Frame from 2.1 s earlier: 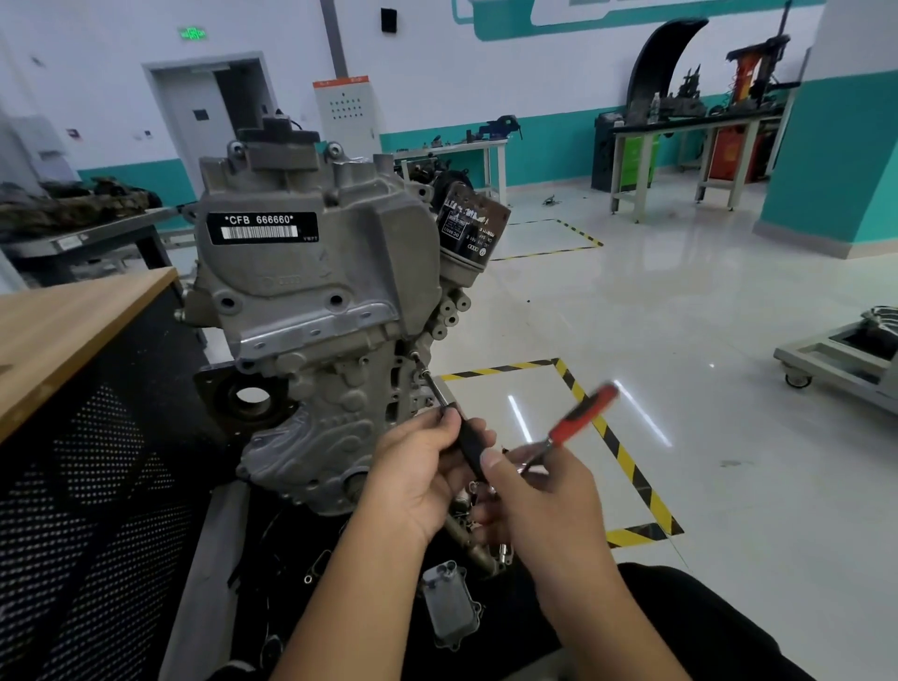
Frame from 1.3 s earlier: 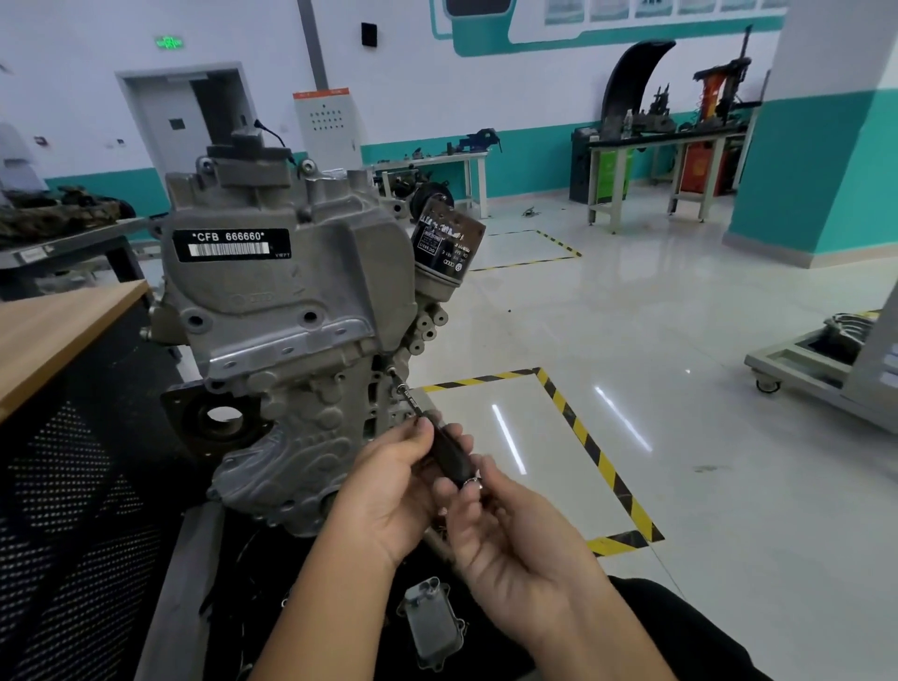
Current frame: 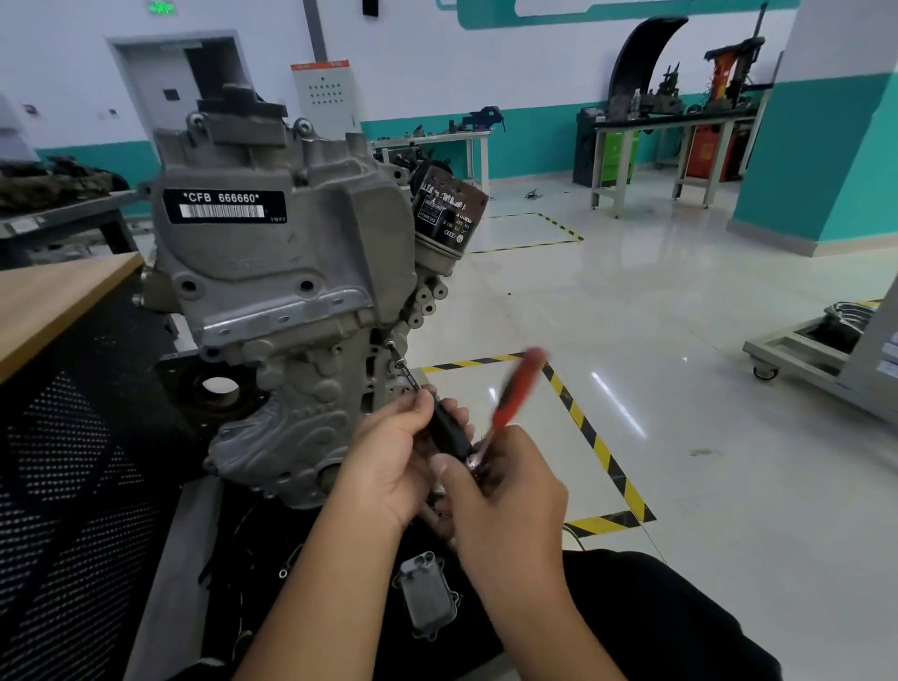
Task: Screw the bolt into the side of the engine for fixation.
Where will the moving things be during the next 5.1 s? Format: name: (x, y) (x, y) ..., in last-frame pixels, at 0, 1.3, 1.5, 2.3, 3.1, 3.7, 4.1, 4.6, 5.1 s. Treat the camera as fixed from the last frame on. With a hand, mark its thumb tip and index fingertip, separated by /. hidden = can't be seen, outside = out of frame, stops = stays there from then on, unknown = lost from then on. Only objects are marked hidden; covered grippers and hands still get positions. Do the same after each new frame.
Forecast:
red-handled ratchet wrench with black extension driver: (485, 442) (500, 442) (504, 444) (501, 433) (478, 430) (501, 446) (520, 438) (517, 420) (449, 449)
right hand: (441, 454)/(463, 459) (449, 429)/(445, 440) (451, 443)/(457, 445) (461, 443)/(473, 443) (444, 451)/(468, 442) (451, 446)/(465, 438) (474, 425)/(468, 441) (472, 430)/(481, 451) (440, 451)/(471, 449)

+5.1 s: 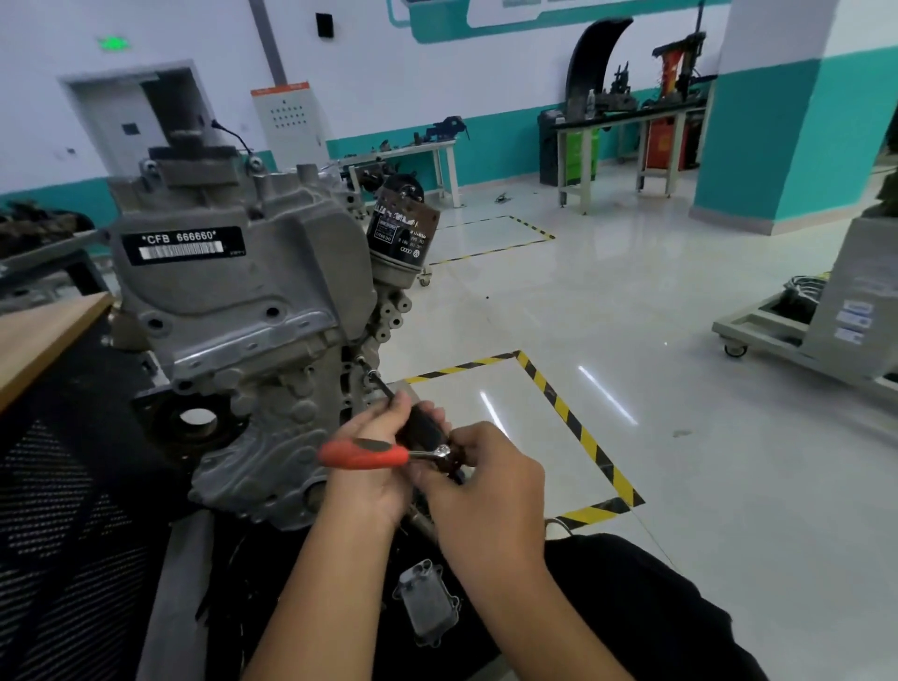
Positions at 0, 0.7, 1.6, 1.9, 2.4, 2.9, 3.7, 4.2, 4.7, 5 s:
red-handled ratchet wrench with black extension driver: (421, 454) (486, 448) (401, 452) (392, 457) (394, 472) (402, 450) (448, 394) (415, 422) (405, 413) (466, 405)
left hand: (415, 397)/(424, 407) (404, 402)/(418, 401) (408, 381)/(418, 396) (409, 394)/(421, 409) (410, 391)/(418, 401) (413, 393)/(425, 401) (395, 403)/(405, 403) (411, 396)/(425, 412) (402, 401)/(414, 402) (372, 389)/(395, 392)
right hand: (411, 457)/(439, 451) (431, 434)/(428, 459) (434, 437)/(452, 436) (399, 450)/(424, 438) (421, 458)/(434, 426) (402, 449)/(422, 442) (374, 425)/(405, 454) (422, 466)/(429, 465) (415, 439)/(429, 444) (347, 423)/(362, 440)

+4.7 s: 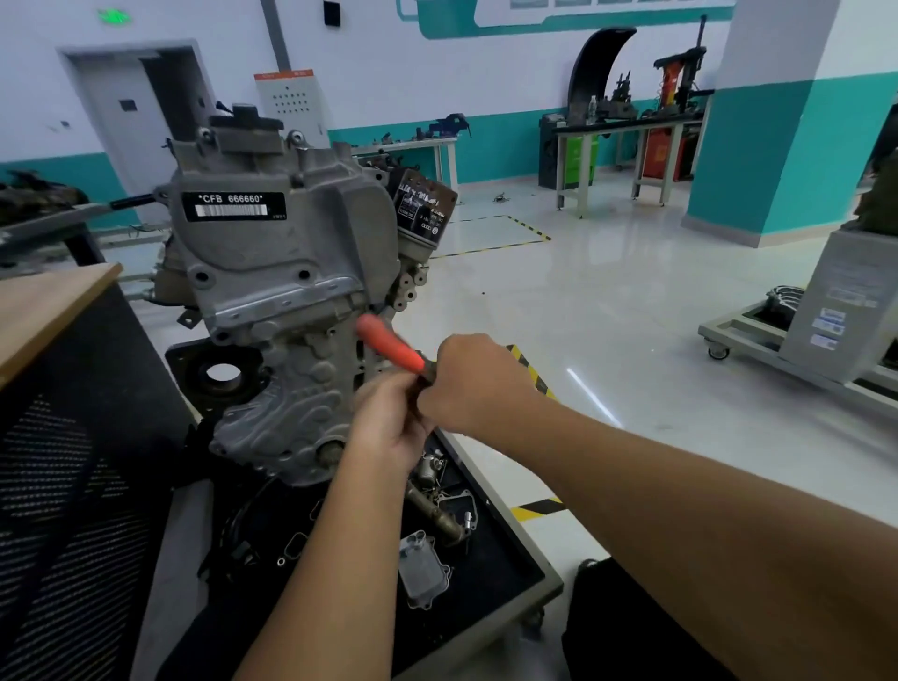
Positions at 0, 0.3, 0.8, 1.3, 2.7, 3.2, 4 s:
red-handled ratchet wrench with black extension driver: (424, 369) (480, 362) (465, 375) (448, 376) (437, 384) (439, 377) (454, 386)
left hand: (420, 361)/(430, 363) (394, 348)/(415, 351) (420, 362)/(428, 360) (429, 362)/(436, 359) (433, 366)/(437, 362) (425, 362)/(434, 357) (430, 367)/(434, 370)
right hand: (433, 390)/(447, 393) (377, 370)/(393, 381) (422, 419)/(434, 421) (439, 413)/(447, 410) (448, 411)/(452, 408) (432, 411)/(444, 408) (445, 423)/(455, 413)

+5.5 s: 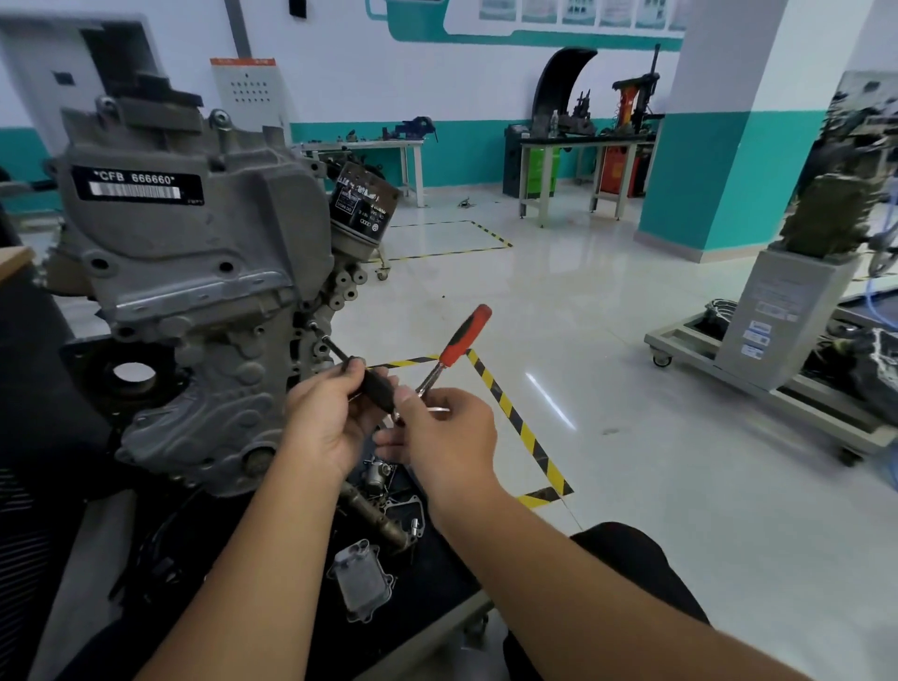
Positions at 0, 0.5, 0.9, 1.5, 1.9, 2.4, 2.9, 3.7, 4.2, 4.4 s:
red-handled ratchet wrench with black extension driver: (428, 381) (418, 385) (408, 376) (346, 418) (364, 393) (423, 404) (371, 402) (376, 383) (408, 378) (418, 384)
right hand: (395, 386)/(404, 408) (389, 393)/(390, 418) (373, 393)/(387, 417) (359, 415)/(371, 391) (368, 391)/(379, 391) (371, 401)/(364, 405) (367, 392)/(391, 394) (360, 380)/(382, 385) (377, 368)/(375, 376) (384, 390)/(391, 389)

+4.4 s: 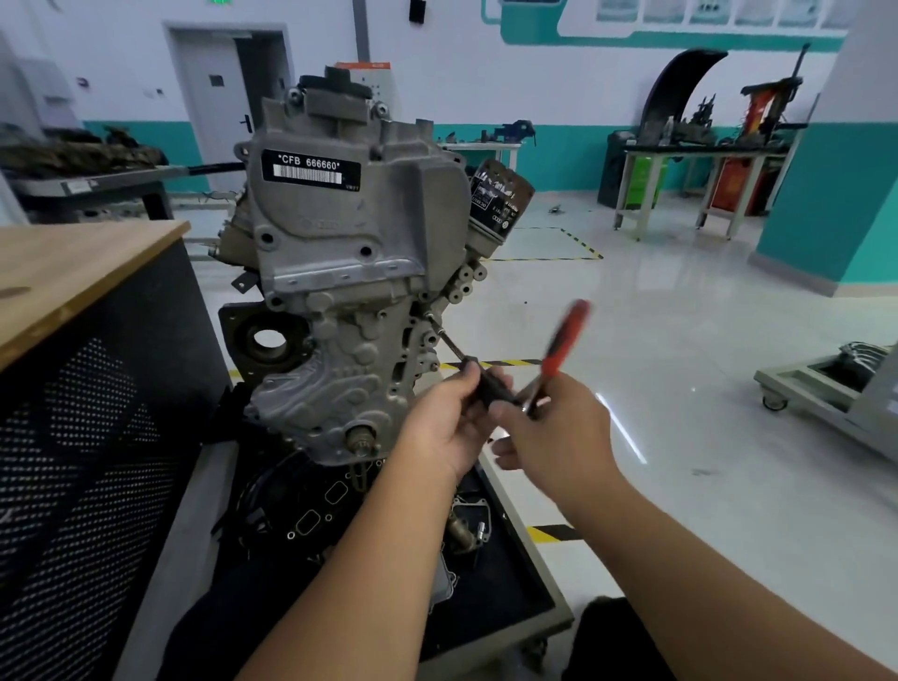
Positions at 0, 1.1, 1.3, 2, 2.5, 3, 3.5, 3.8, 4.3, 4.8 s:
red-handled ratchet wrench with black extension driver: (537, 389) (541, 375) (484, 379) (549, 387) (486, 389) (540, 366) (494, 370) (535, 365) (482, 374) (491, 369)
left hand: (479, 367)/(500, 374) (466, 342)/(485, 346) (480, 348)/(491, 352) (471, 351)/(491, 356) (480, 352)/(498, 359) (485, 354)/(506, 363) (469, 344)/(498, 352) (474, 345)/(502, 352) (467, 341)/(485, 339) (482, 351)/(495, 354)
right hand: (506, 389)/(512, 390) (490, 352)/(489, 362) (485, 398)/(495, 373) (494, 360)/(486, 371) (492, 387)/(503, 369) (509, 371)/(517, 392) (493, 362)/(486, 348) (500, 377)/(507, 390) (484, 368)/(479, 369) (497, 376)/(511, 354)

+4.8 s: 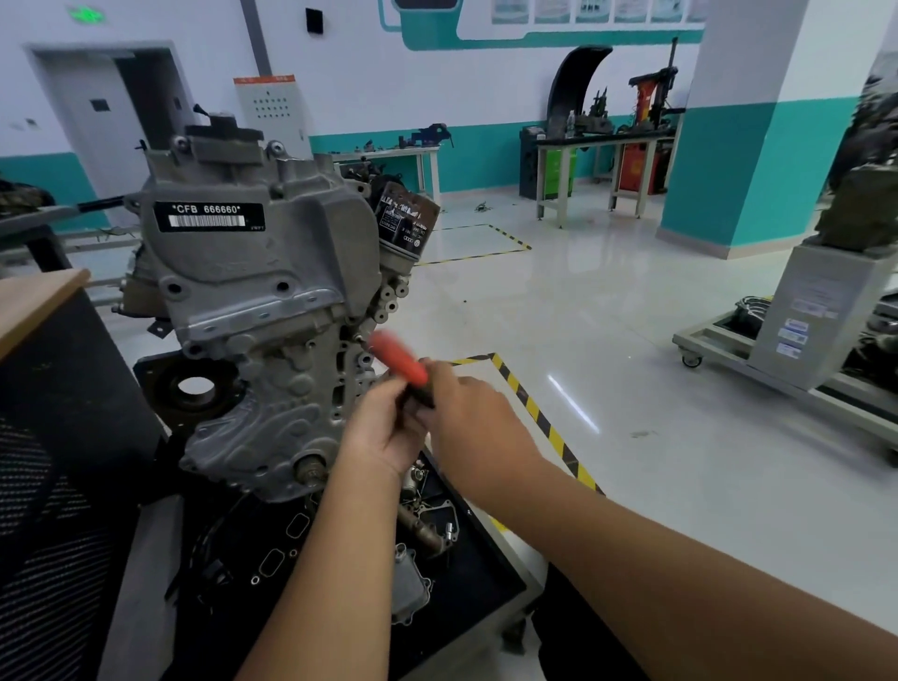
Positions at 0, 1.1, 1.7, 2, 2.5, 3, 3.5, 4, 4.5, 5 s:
red-handled ratchet wrench with black extension driver: (420, 382) (435, 392) (434, 364) (475, 366) (462, 359) (430, 371) (389, 421) (393, 426) (414, 386) (465, 387)
left hand: (411, 366)/(422, 367) (405, 362)/(416, 362) (412, 356)/(427, 368) (401, 363)/(416, 364) (402, 358)/(422, 365) (413, 372)/(423, 374) (395, 351)/(412, 367) (400, 356)/(418, 368) (392, 356)/(414, 367) (400, 370)/(414, 371)
right hand: (424, 388)/(436, 365) (418, 377)/(413, 376) (428, 395)/(444, 382) (414, 378)/(418, 380) (415, 384)/(427, 391) (433, 406)/(444, 390) (408, 420)/(411, 385) (423, 417)/(417, 374) (400, 406)/(425, 420) (424, 397)/(432, 412)

